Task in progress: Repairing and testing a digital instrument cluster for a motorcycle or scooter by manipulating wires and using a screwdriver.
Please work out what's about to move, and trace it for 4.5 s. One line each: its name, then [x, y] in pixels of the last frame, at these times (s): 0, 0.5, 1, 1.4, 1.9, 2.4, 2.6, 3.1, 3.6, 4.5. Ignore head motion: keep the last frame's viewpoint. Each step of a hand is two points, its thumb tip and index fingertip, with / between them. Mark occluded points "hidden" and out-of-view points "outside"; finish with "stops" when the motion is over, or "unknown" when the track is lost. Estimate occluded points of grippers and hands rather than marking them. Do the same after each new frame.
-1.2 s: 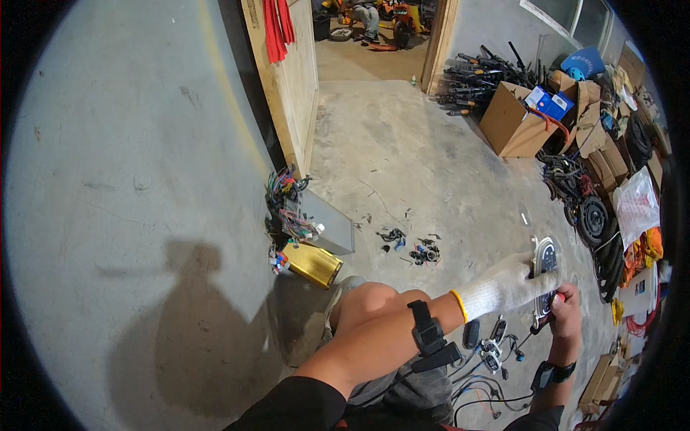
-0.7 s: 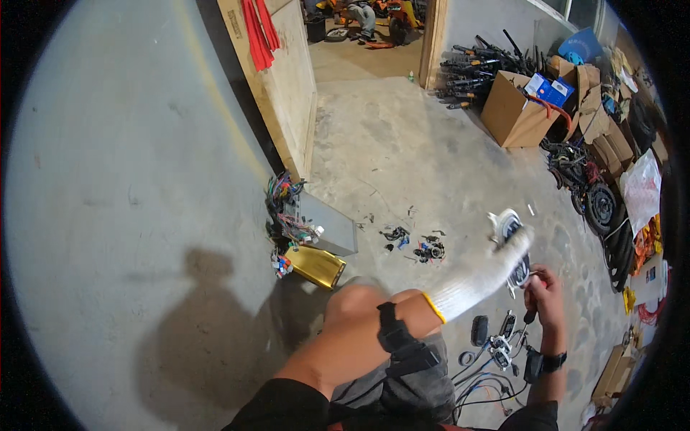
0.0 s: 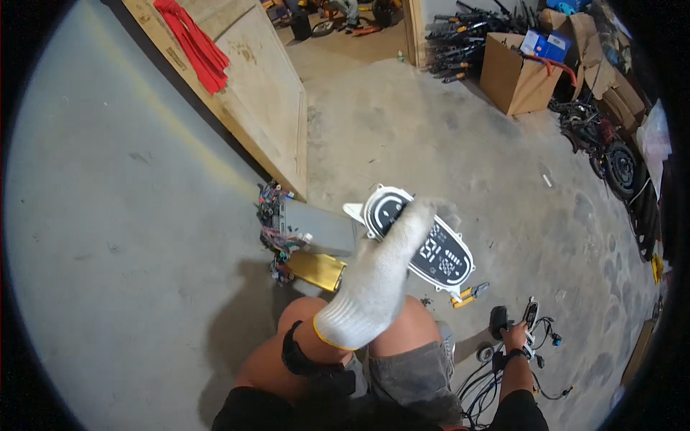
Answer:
white-framed digital instrument cluster: [418, 241] [418, 237] [413, 235] [407, 237] [406, 235] [407, 234] [407, 236] [416, 234] [455, 222] [433, 276]
black oval cluster cover: [498, 321] [498, 321] [498, 318] [498, 317] [498, 318] [500, 317] [500, 318] [519, 306] [505, 245] [451, 263]
red and black screwdriver: hidden hidden hidden hidden hidden hidden hidden hidden [531, 234] [477, 298]
left hand: [419, 205]/[442, 214] [409, 198]/[431, 209] [407, 198]/[427, 206] [398, 203]/[421, 211] [395, 206]/[416, 212] [400, 199]/[424, 212] [403, 207]/[421, 215] [420, 198]/[435, 212] [445, 169]/[458, 178] [420, 214]/[452, 225]
right hand: [502, 333]/[526, 321] [499, 326]/[517, 319] [491, 329]/[508, 322] [489, 330]/[508, 322] [491, 331]/[509, 319] [495, 330]/[508, 324] [492, 331]/[507, 324] [510, 311]/[518, 310] [502, 243]/[521, 211] [433, 300]/[475, 229]

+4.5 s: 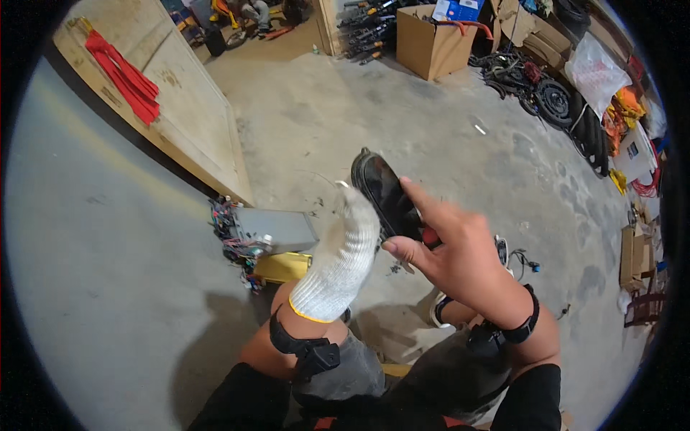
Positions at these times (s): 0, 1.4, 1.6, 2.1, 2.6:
white-framed digital instrument cluster: [386, 232] [375, 226] [367, 218] [353, 206] [350, 205]
black oval cluster cover: [388, 199] [388, 214] [380, 217] [369, 197] [365, 196]
red and black screwdriver: [430, 236] [425, 245] [418, 249] [416, 240] [413, 231]
left hand: [358, 179]/[390, 184] [382, 186]/[393, 178] [374, 187]/[382, 174] [372, 183]/[371, 162] [380, 189]/[375, 167]
right hand: [392, 249]/[409, 178] [397, 252]/[412, 205] [394, 252]/[406, 207] [388, 236]/[398, 189] [385, 234]/[390, 180]

